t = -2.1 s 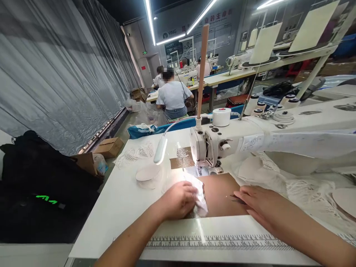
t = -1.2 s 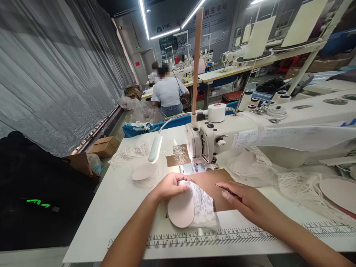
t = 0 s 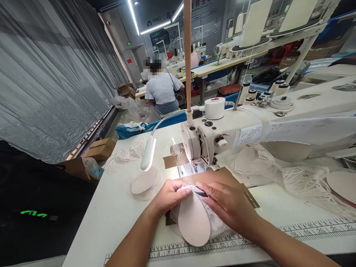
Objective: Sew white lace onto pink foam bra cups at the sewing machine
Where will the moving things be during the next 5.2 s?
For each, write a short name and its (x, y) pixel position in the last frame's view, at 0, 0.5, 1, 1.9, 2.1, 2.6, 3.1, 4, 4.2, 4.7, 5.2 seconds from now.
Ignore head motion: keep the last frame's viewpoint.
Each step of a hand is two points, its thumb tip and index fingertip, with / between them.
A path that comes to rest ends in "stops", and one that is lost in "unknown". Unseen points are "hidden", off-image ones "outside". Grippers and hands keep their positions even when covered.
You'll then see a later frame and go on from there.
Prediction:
pink foam bra cup with white lace: (197, 218) (200, 223) (205, 223) (204, 223) (205, 224) (203, 226) (202, 227) (201, 226) (201, 228) (202, 234) (198, 232)
black thread snips: (199, 191) (199, 191) (199, 190) (201, 191) (201, 191) (215, 196) (218, 193) (209, 196) (205, 194) (206, 199) (208, 224)
left hand: (192, 189)/(193, 194) (195, 192)/(199, 198) (198, 191)/(202, 201) (197, 191)/(204, 195) (198, 193)/(204, 197) (194, 200)/(197, 194) (201, 194)/(200, 198) (200, 193)/(206, 198) (202, 195)/(206, 202) (207, 200)/(203, 208) (202, 198)/(197, 204)
right hand: (209, 197)/(198, 182) (208, 195)/(198, 182) (207, 193)/(198, 182) (209, 196)/(201, 185) (209, 196)/(200, 184) (208, 198)/(197, 184) (210, 194)/(204, 179) (210, 195)/(200, 182) (210, 197)/(199, 185) (212, 198)/(205, 199) (215, 221)/(210, 224)

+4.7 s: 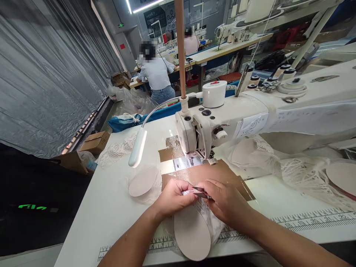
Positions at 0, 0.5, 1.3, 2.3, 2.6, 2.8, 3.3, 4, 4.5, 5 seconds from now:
pink foam bra cup with white lace: (196, 228) (192, 227) (187, 219) (191, 207) (191, 195) (193, 190) (192, 188) (186, 182) (184, 181) (182, 179)
black thread snips: (201, 192) (202, 218) (200, 185) (216, 167) (233, 166) stops
left hand: (202, 194)/(198, 202) (197, 193)/(192, 198) (183, 182)/(179, 192) (177, 194)/(176, 179) (182, 179)/(185, 169) (191, 178)/(192, 173) (195, 185)/(195, 176) (184, 173)/(194, 169) (180, 180)/(190, 171) (178, 176)/(191, 168)
right hand: (207, 192)/(200, 193) (210, 215)/(205, 218) (197, 188)/(192, 184) (216, 169)/(215, 169) (205, 184)/(202, 185) (204, 180)/(202, 182) (203, 181)/(201, 182) (201, 180)/(197, 177) (199, 183)/(195, 178) (199, 183)/(195, 179)

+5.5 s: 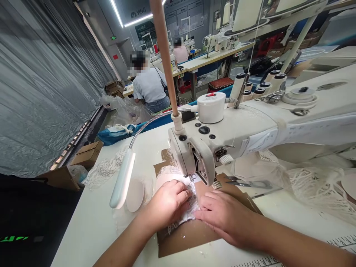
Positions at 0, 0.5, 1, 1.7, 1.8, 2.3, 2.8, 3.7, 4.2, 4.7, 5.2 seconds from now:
pink foam bra cup with white lace: (179, 197) (179, 197) (179, 198) (179, 198) (179, 197) (175, 194) (177, 194) (176, 188) (173, 185) (167, 184) (182, 226)
black thread snips: (236, 182) (236, 182) (236, 182) (236, 182) (236, 182) (236, 182) (236, 182) (236, 182) (236, 182) (228, 177) (229, 183)
left hand: (189, 201)/(192, 198) (187, 200)/(185, 201) (186, 199)/(189, 192) (184, 202)/(191, 195) (185, 201)/(191, 193) (185, 200)/(192, 191) (185, 202)/(194, 191) (186, 200)/(191, 184) (183, 194)/(187, 183) (179, 195)/(177, 177) (170, 216)/(165, 188)
right hand: (208, 221)/(202, 222) (210, 193)/(199, 190) (216, 198)/(198, 195) (216, 195)/(202, 195) (216, 194)/(201, 193) (216, 191)/(199, 185) (213, 200)/(200, 199) (213, 197)/(195, 190) (214, 199)/(197, 193) (250, 191)/(228, 182) (235, 189)/(228, 188)

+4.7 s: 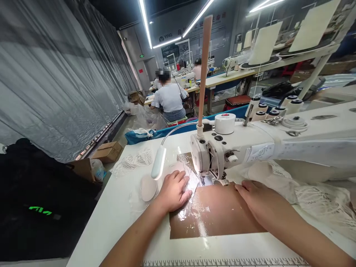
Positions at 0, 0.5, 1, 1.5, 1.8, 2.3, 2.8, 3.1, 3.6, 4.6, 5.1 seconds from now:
pink foam bra cup with white lace: (181, 182) (194, 217) (209, 237) (203, 234) (205, 239) (210, 242) (212, 245) (214, 242) (215, 234) (234, 246) (234, 246)
pink foam bra cup with white lace: (147, 188) (147, 188) (147, 188) (147, 188) (147, 188) (147, 188) (147, 188) (147, 188) (147, 188) (184, 212) (186, 216)
black thread snips: (238, 185) (238, 190) (215, 206) (209, 199) (213, 206) (213, 205) (216, 208) (218, 209) (217, 201) (224, 201) (204, 201)
left hand: (192, 192)/(191, 178) (185, 204)/(180, 184) (208, 212)/(204, 197) (206, 210)/(205, 210) (206, 210)/(204, 215) (205, 219)/(209, 208) (196, 207)/(196, 192) (201, 228)/(199, 218) (201, 199)/(197, 181) (187, 199)/(184, 192) (187, 206)/(185, 180)
right hand: (259, 201)/(238, 191) (243, 195)/(238, 195) (207, 205)/(214, 212) (211, 201)/(202, 196) (207, 209)/(205, 209) (207, 207)/(208, 208) (204, 209)/(212, 217) (208, 210)/(210, 216) (211, 203)/(217, 209) (212, 204)/(215, 207) (198, 204)/(204, 211)

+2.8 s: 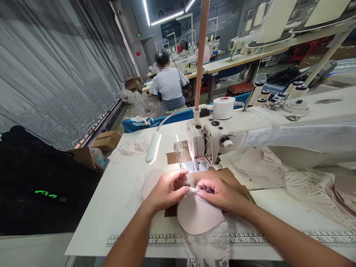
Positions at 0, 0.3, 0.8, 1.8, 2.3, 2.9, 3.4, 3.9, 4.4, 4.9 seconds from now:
pink foam bra cup with white lace: (201, 220) (203, 218) (204, 212) (220, 222) stops
pink foam bra cup with white lace: (151, 184) (151, 184) (151, 184) (178, 195) (176, 197) (179, 197) (179, 194) (183, 192) stops
black thread snips: (207, 190) (209, 190) (209, 184) (215, 184) (197, 183) (197, 177) (194, 179) (203, 179) (197, 177) (194, 172)
left hand: (189, 189)/(190, 176) (192, 207)/(192, 199) (194, 182)/(192, 166) (180, 183)/(179, 177) (181, 189)/(180, 165) (192, 184)/(192, 187) (192, 185)/(189, 191) (178, 193)/(181, 182) (185, 187)/(184, 178) (190, 182)/(192, 183)
right hand: (197, 191)/(204, 198) (200, 191)/(202, 197) (203, 186)/(209, 191) (204, 186)/(207, 189) (191, 186)/(197, 192) (198, 179)/(191, 177) (193, 181)/(197, 187) (196, 183)/(200, 191) (192, 180)/(198, 186) (197, 177)/(192, 178)

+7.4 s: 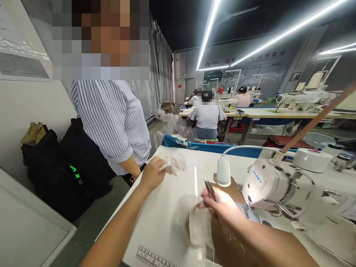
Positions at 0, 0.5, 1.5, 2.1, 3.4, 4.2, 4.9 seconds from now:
pink foam bra cup with white lace: (196, 219) (175, 162) hidden hidden hidden hidden hidden
pink foam bra cup with white lace: (168, 168) (159, 160) hidden hidden hidden hidden hidden
black thread snips: (211, 191) (181, 173) outside outside hidden hidden hidden
pink foam bra cup with white lace: hidden hidden outside outside (205, 260) (180, 224) (165, 215)
pink foam bra cup with white lace: hidden hidden hidden hidden (155, 218) outside outside
left hand: (163, 167)/(169, 165) (168, 166)/(166, 159) (252, 257)/(260, 246) outside (157, 222)/(154, 212) (185, 245)/(192, 228) outside
right hand: (203, 194)/(203, 197) (182, 173)/(176, 170) outside outside outside unknown

